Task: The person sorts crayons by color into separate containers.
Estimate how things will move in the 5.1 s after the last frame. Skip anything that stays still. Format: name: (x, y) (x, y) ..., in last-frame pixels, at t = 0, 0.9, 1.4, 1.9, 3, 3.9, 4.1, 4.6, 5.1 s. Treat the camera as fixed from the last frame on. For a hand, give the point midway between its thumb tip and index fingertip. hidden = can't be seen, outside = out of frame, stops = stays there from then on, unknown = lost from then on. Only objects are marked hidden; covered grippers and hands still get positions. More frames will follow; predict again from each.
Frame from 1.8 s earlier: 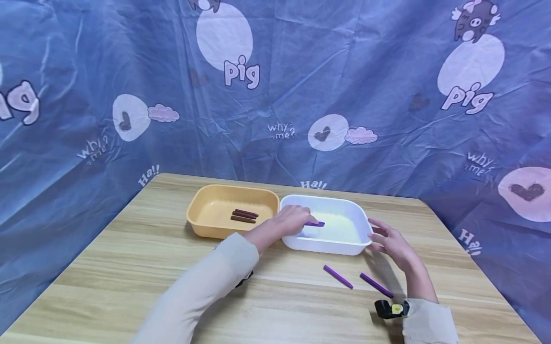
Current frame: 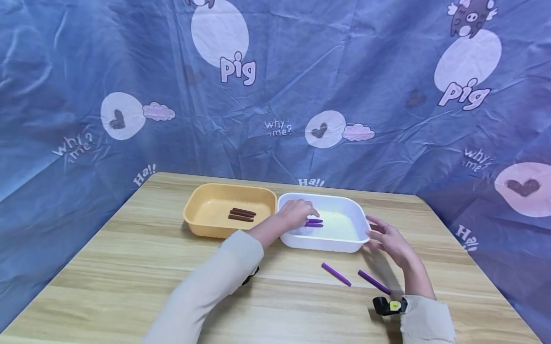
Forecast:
purple crayon: (336, 274) (336, 274) (337, 275) (337, 275) (340, 231) (313, 222) (310, 223) (310, 227) (309, 228)
left hand: (318, 218) (340, 261) (342, 277) (344, 279) (344, 233) (320, 224) stops

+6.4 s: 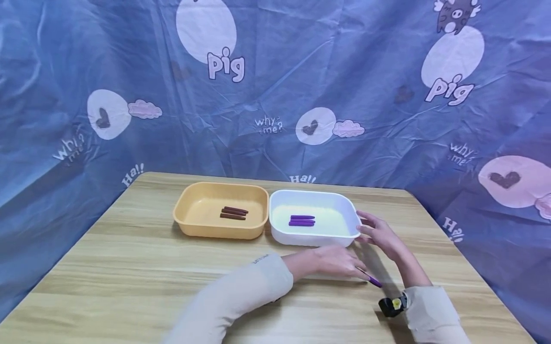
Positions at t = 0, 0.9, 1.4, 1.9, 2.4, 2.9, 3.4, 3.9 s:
purple crayon: (367, 275) (365, 269) (353, 244) (333, 220) (316, 207) (308, 203) (307, 205) (303, 209)
left hand: (369, 273) (369, 271) (355, 246) (334, 221) (318, 208) (311, 203) (312, 207) (309, 210)

